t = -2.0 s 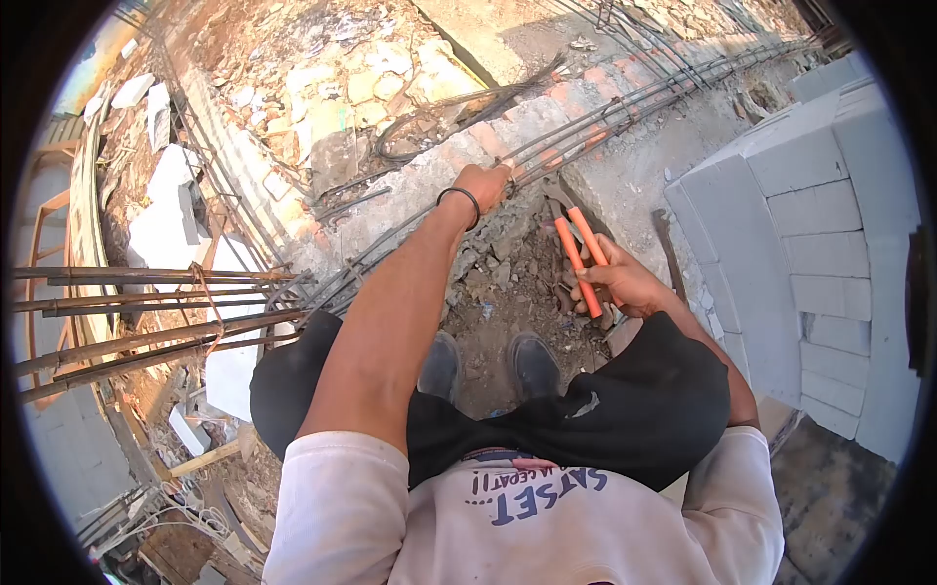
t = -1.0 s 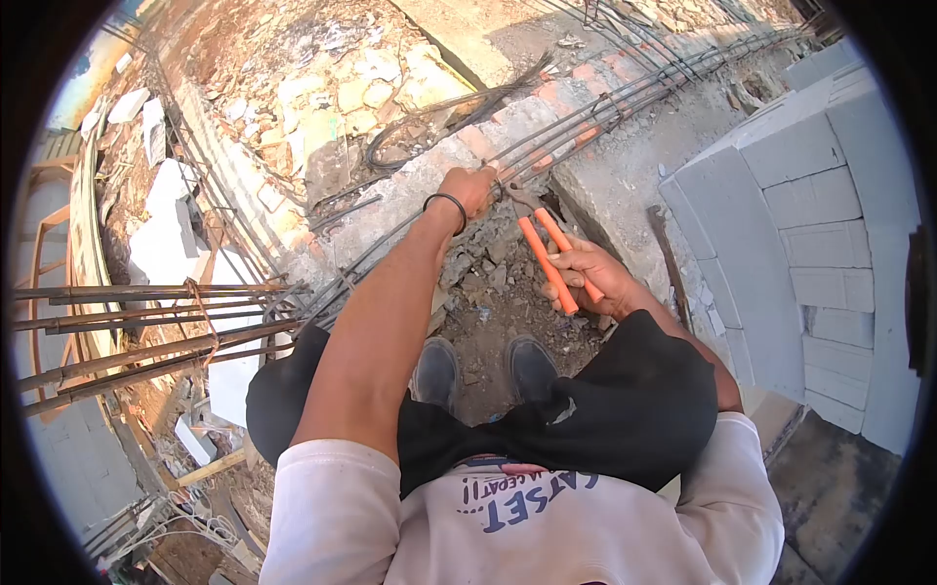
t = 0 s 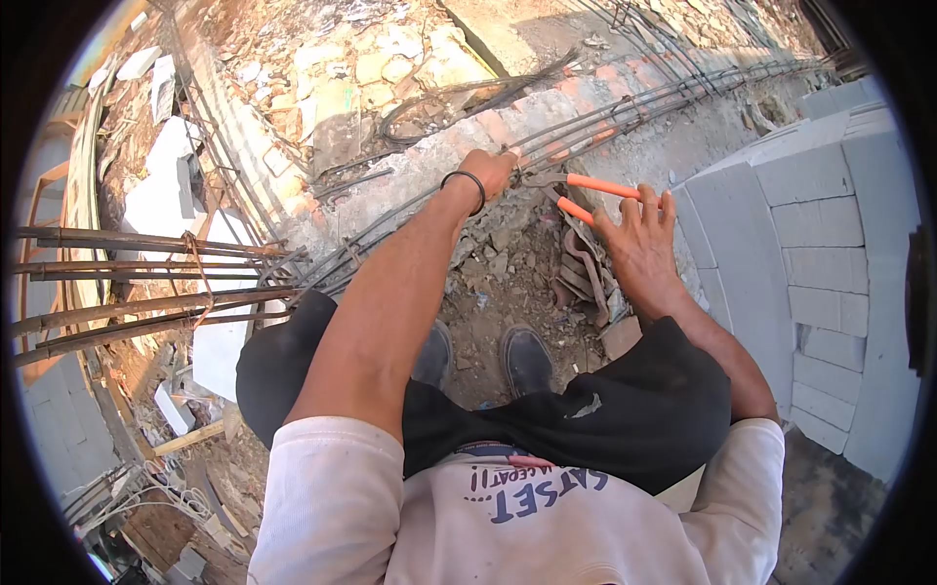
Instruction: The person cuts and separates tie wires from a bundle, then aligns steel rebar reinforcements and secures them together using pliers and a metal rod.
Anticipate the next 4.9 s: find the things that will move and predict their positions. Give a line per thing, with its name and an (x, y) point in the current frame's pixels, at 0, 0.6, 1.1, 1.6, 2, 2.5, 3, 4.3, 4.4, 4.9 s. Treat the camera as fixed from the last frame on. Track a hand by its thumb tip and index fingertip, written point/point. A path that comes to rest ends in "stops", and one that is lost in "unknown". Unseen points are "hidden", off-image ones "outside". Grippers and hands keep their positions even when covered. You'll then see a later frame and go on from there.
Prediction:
orange-handled pliers: (583, 193) (573, 162) (579, 180) (560, 215) (632, 230) (625, 255) (593, 126) (475, 91) (475, 95) (487, 93)
long gray rebar cage: (548, 146) (544, 143) (547, 141) (546, 142) (551, 140) (548, 149) (541, 142) (530, 130) stops
left hand: (518, 152)/(502, 177) (517, 151)/(499, 177) (519, 154)/(500, 177) (517, 155)/(503, 182) (515, 157)/(501, 183) (507, 149)/(480, 172) (514, 159)/(482, 169) stops
right hand: (622, 232)/(604, 210) (621, 156)/(612, 147) (632, 195)/(630, 180) (578, 246)/(585, 263) (639, 265)/(632, 268) (636, 287)/(629, 276) (632, 149)/(633, 129) (468, 62)/(466, 69) (464, 72)/(466, 75) (484, 74)/(488, 75)

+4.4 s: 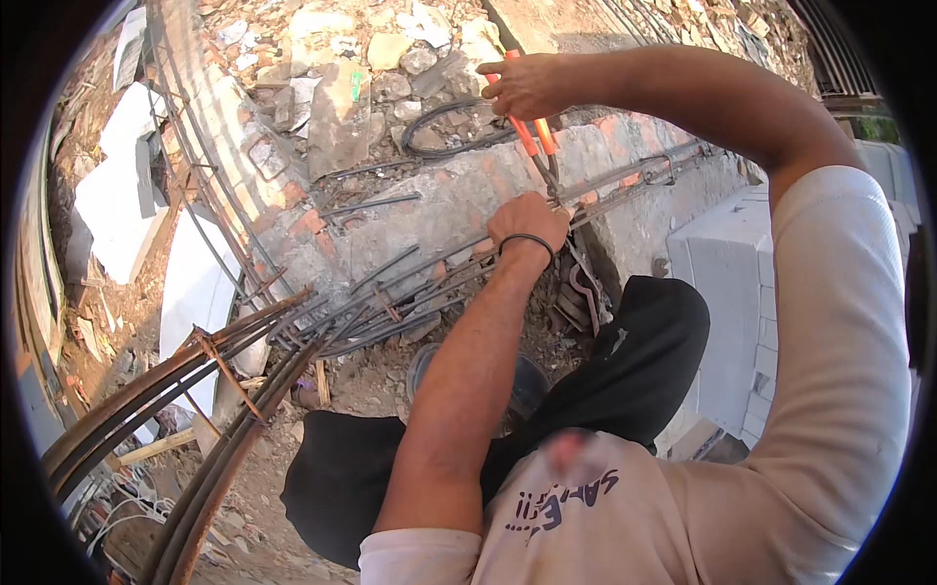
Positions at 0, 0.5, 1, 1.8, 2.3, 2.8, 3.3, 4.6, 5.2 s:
orange-handled pliers: (536, 135) (546, 132) (562, 134) (590, 164) (588, 163) (581, 152) (591, 154) (583, 149) (581, 151)
right hand: (529, 104)/(529, 107) (547, 111)/(551, 112) (565, 118)/(560, 118) (607, 150)/(596, 135) (610, 145)/(615, 139) (601, 155)/(599, 151) (618, 157)/(604, 175) (600, 134)/(592, 122) (611, 152)/(609, 132)

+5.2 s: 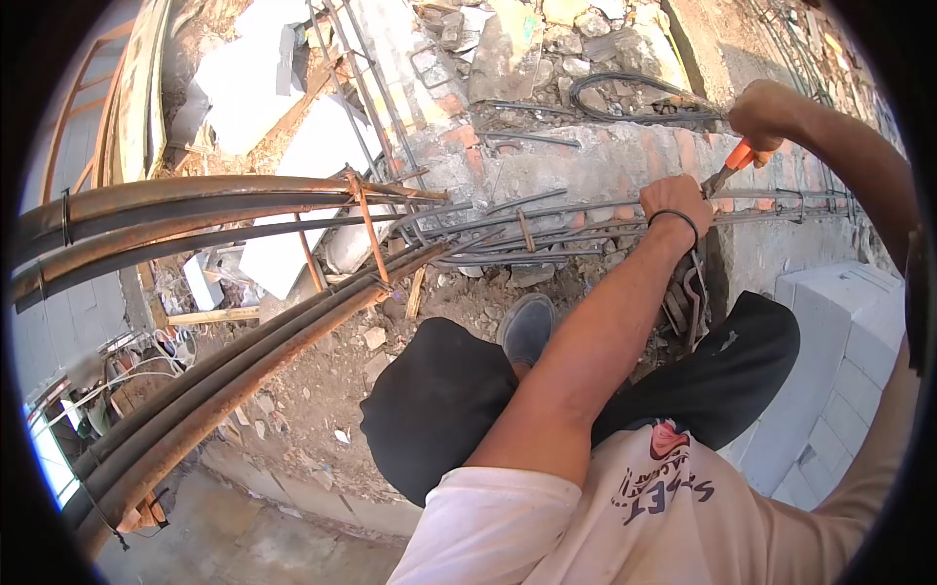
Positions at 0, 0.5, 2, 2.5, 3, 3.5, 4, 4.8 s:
orange-handled pliers: (739, 155) (762, 146) (688, 315) (699, 315) (672, 321) (638, 301) (630, 300) (660, 321)
long gray rebar cage: (732, 205) (731, 210) (705, 214) (705, 214) (703, 212) (706, 214) (700, 215) (707, 205)
left hand: (702, 208)/(685, 204) (706, 214)/(683, 204) (436, 379)/(423, 374) (471, 322)/(461, 303) (524, 215)/(499, 229) (526, 215)/(496, 225) (525, 216)/(498, 219) (525, 223)/(513, 212)
right hand: (765, 165)/(766, 148) (786, 141)/(780, 140) (685, 332)/(685, 328) (706, 323)/(707, 314) (676, 331)/(679, 316) (636, 315)/(634, 270) (637, 315)/(637, 269) (673, 342)/(672, 318)

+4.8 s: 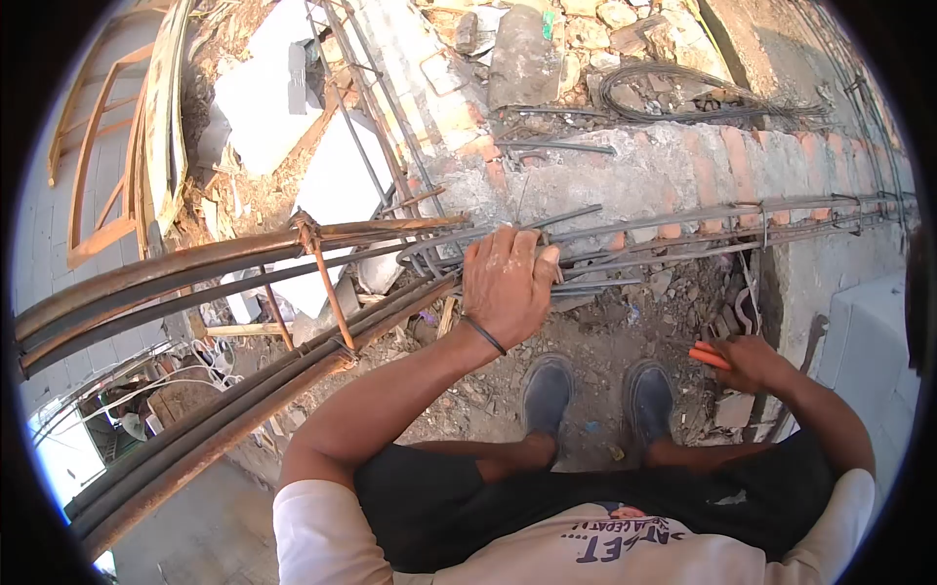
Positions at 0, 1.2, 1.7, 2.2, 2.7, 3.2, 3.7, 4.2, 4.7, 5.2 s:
orange-handled pliers: (709, 355) (718, 392) (693, 387) (686, 420) stops
long gray rebar cage: (764, 221) (763, 242) (763, 242) (763, 242) (763, 242) (766, 243) (766, 255) (762, 245) (759, 236) (756, 237)
left hand: (549, 251)/(535, 237) (520, 381)/(520, 350) (478, 344)/(460, 305) (515, 366)/(523, 332) (536, 300)/(561, 288) (532, 287)/(568, 266) (532, 297)/(573, 283) (532, 296)/(573, 294) stops
right hand: (721, 379)/(722, 351) (718, 417)/(728, 394) (686, 410)/(703, 375) (743, 364)/(751, 359) (614, 309)/(620, 290) (614, 317)/(631, 300) (604, 310)/(634, 294) (631, 257)/(637, 281) (690, 249)/(648, 250) (721, 234)/(664, 230)

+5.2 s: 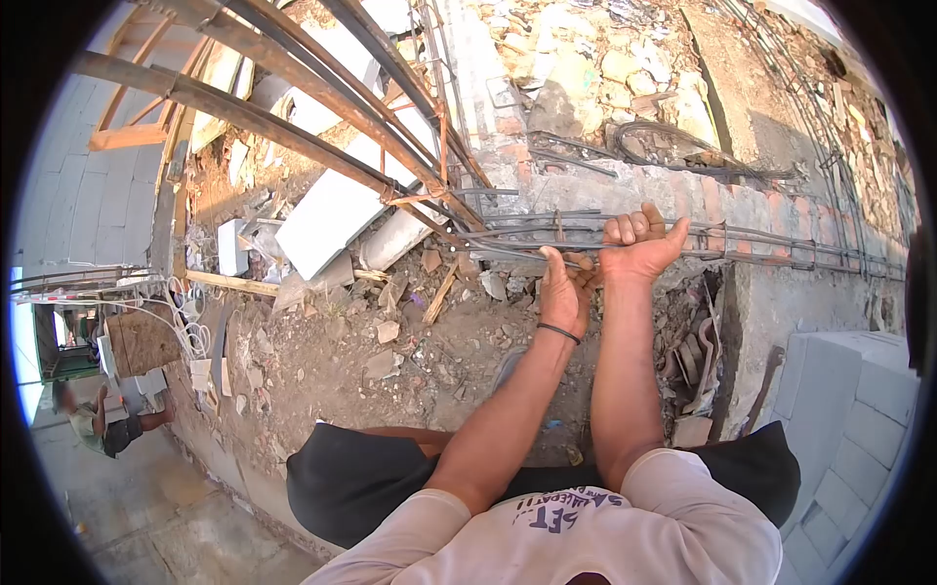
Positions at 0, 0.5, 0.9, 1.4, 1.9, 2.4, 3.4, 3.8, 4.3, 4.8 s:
long gray rebar cage: (717, 241) (721, 240) (721, 234) (723, 232) (727, 241) (727, 245) (723, 264) (728, 255) stops
left hand: (541, 247)/(577, 260) (542, 241)/(575, 258) (538, 237)/(574, 256) (535, 240)/(574, 255) (528, 244)/(576, 253) (527, 246)/(576, 265) (510, 283)/(491, 276) (477, 293)/(475, 289) (470, 315)/(472, 307) (478, 317)/(485, 300)
right hand: (689, 222)/(648, 208) (687, 197)/(647, 196) (676, 164)/(643, 174) (646, 128)/(624, 144) (626, 140)/(630, 161) (606, 233)/(622, 223) (628, 221)/(628, 203) (665, 224)/(666, 205) (631, 234)/(621, 209) (632, 236)/(621, 207)

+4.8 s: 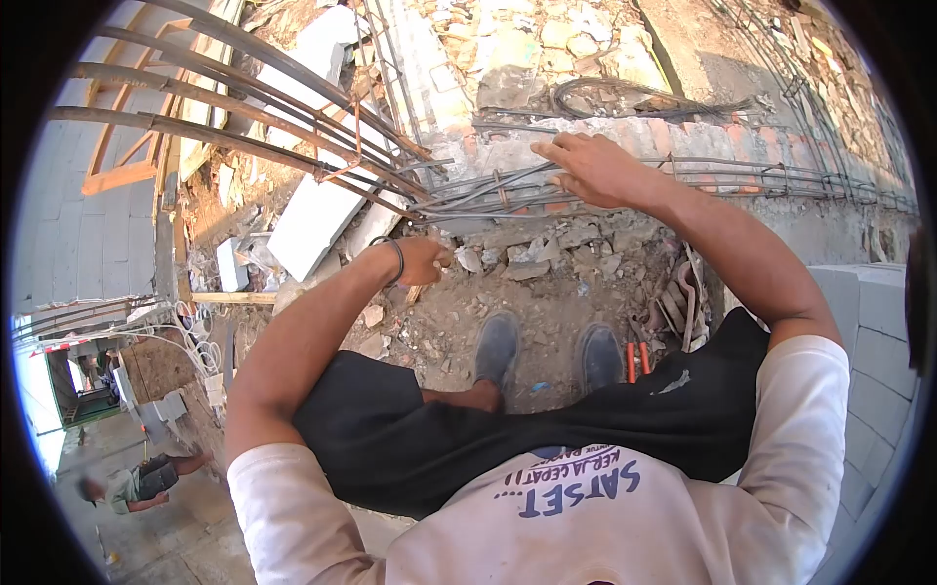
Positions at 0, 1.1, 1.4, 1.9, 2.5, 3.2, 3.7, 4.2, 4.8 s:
left hand: (436, 279)/(443, 265) (428, 284)/(425, 280) (437, 281)/(437, 277) (435, 284)/(442, 272) (457, 265)/(460, 249) (446, 273)/(447, 259) (415, 268)/(416, 262) (404, 258)/(405, 252) (399, 263)/(403, 260)
right hand: (563, 178)/(548, 153) (570, 191)/(552, 156) (571, 192)/(551, 155) (560, 191)/(546, 154) (552, 224)/(564, 197) (563, 219)/(565, 187) (597, 182)/(607, 184) (671, 199)/(659, 199) (709, 176)/(702, 173)

